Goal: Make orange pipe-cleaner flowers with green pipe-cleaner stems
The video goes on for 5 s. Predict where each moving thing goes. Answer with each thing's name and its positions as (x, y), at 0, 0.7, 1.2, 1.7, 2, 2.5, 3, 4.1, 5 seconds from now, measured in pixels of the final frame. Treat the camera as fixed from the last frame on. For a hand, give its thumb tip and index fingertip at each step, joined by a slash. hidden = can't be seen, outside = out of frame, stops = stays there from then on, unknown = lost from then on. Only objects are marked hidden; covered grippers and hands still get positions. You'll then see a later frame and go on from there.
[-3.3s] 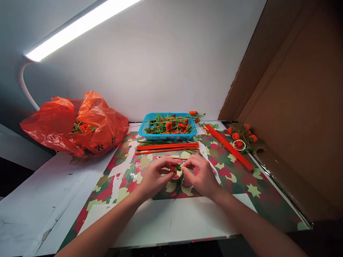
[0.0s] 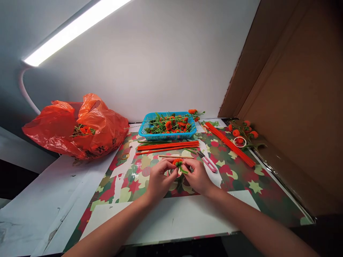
orange pipe-cleaner flower with green stem: (179, 164) (179, 164) (169, 158) (169, 159) (171, 163) (176, 173) (177, 173) (175, 168) (176, 172)
roll of green floral tape: (177, 176) (177, 176) (177, 176) (183, 169) (181, 174) (185, 185) (185, 184) (184, 177) (183, 177)
left hand: (178, 168)/(177, 173) (176, 167)/(179, 169) (169, 158)/(165, 162) (168, 158)/(167, 156) (171, 161)/(171, 159) (178, 168)/(177, 170) (178, 168)/(177, 172) (177, 167)/(175, 165) (175, 171)/(175, 171)
right hand: (182, 164)/(184, 174) (182, 164)/(183, 171) (184, 168)/(179, 169) (187, 178)/(181, 172) (179, 177)/(178, 175) (176, 168)/(178, 169) (177, 165)/(180, 169) (183, 169)/(179, 169) (180, 169)/(180, 168)

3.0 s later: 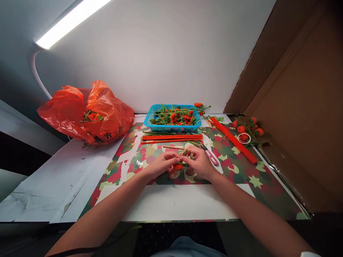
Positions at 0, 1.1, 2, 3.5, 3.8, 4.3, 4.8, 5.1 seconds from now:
roll of green floral tape: (190, 171) (189, 165) (187, 166) (186, 162) hidden hidden hidden hidden
left hand: (182, 158)/(180, 162) (180, 157)/(178, 156) (178, 161)/(178, 161) (177, 162)/(175, 165) (177, 166)/(175, 168) (177, 166)/(174, 168) (177, 164)/(170, 164) (177, 162)/(173, 164)
right hand: (181, 155)/(183, 160) (186, 159)/(182, 160) (183, 160)/(183, 159) (180, 162)/(180, 162) stops

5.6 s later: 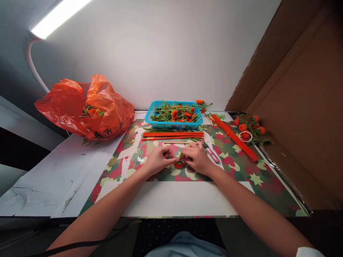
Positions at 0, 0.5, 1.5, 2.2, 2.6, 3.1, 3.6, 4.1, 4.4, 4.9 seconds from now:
orange pipe-cleaner flower with green stem: (180, 161) (178, 155) (177, 159) (178, 153) (177, 155) (175, 161) (178, 154) (179, 162) (179, 165) (181, 158)
left hand: (179, 158)/(169, 160) (182, 158)/(180, 157) (180, 156)/(178, 156) (182, 155)/(179, 151) (179, 158)/(178, 159) (179, 156)/(176, 161) (181, 158)/(179, 160) (181, 162)/(179, 163) (179, 163)/(177, 164) (183, 151)/(180, 157)

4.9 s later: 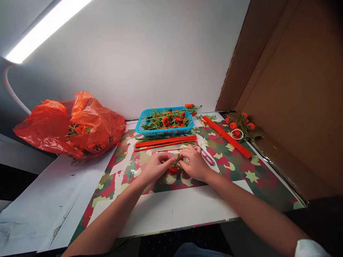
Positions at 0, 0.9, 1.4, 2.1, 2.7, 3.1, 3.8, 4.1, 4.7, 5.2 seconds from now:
orange pipe-cleaner flower with green stem: (175, 165) (173, 173) (173, 161) (170, 165) (173, 166) (172, 175) (172, 165) (169, 176) (174, 161) (169, 177)
left hand: (176, 158)/(174, 164) (175, 171)/(173, 173) (179, 162)/(175, 165) (173, 160)/(174, 167) (176, 164)/(173, 168) (175, 170)/(174, 173) (174, 164)/(173, 169) (175, 170)/(172, 175) (174, 161)/(175, 165) (173, 171)/(171, 174)
right hand: (180, 161)/(179, 164) (174, 165)/(174, 169) (178, 158)/(178, 162) (175, 161)/(175, 163) (176, 163)/(174, 163) (176, 164)/(175, 166) (177, 163)/(175, 163) (176, 164)/(176, 167) (179, 160)/(177, 161) (176, 163)/(177, 166)

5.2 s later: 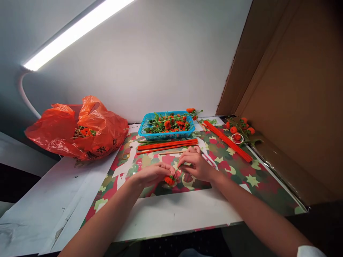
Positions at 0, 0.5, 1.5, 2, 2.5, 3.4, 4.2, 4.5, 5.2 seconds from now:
orange pipe-cleaner flower with green stem: (170, 180) (175, 167) (174, 168) (169, 183) (173, 169) (172, 168) (172, 170) (170, 174) (162, 189)
left hand: (175, 174)/(173, 177) (175, 166)/(175, 171) (178, 168)/(176, 169) (180, 174)/(176, 180) (176, 168)/(174, 172) (175, 166)/(173, 170) (176, 168)/(173, 173) (174, 171)/(170, 180) (177, 176)/(170, 186)

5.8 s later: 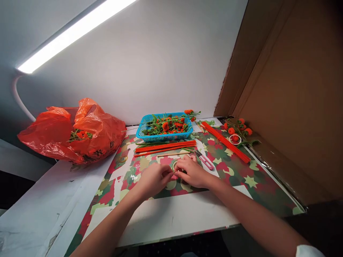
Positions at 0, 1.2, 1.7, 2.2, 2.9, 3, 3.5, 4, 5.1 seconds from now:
roll of green floral tape: (177, 167) (173, 178) (175, 176) stops
orange pipe-cleaner flower with green stem: hidden hidden (165, 166) (171, 162) (171, 162) (171, 162) stops
left hand: (174, 174)/(172, 180) (149, 134)/(150, 138) (159, 147)/(161, 153) (170, 164)/(174, 160) (171, 167)/(169, 160) (171, 167)/(169, 159) (172, 167)/(168, 162) (171, 168)/(171, 161) (171, 168)/(169, 165)
right hand: (175, 172)/(177, 176) (172, 178)/(171, 179) (168, 172)/(162, 162) (173, 167)/(168, 160) (175, 163)/(173, 167) (175, 162)/(173, 167) (175, 165)/(174, 166) (178, 166)/(178, 171) (172, 169)/(170, 161)

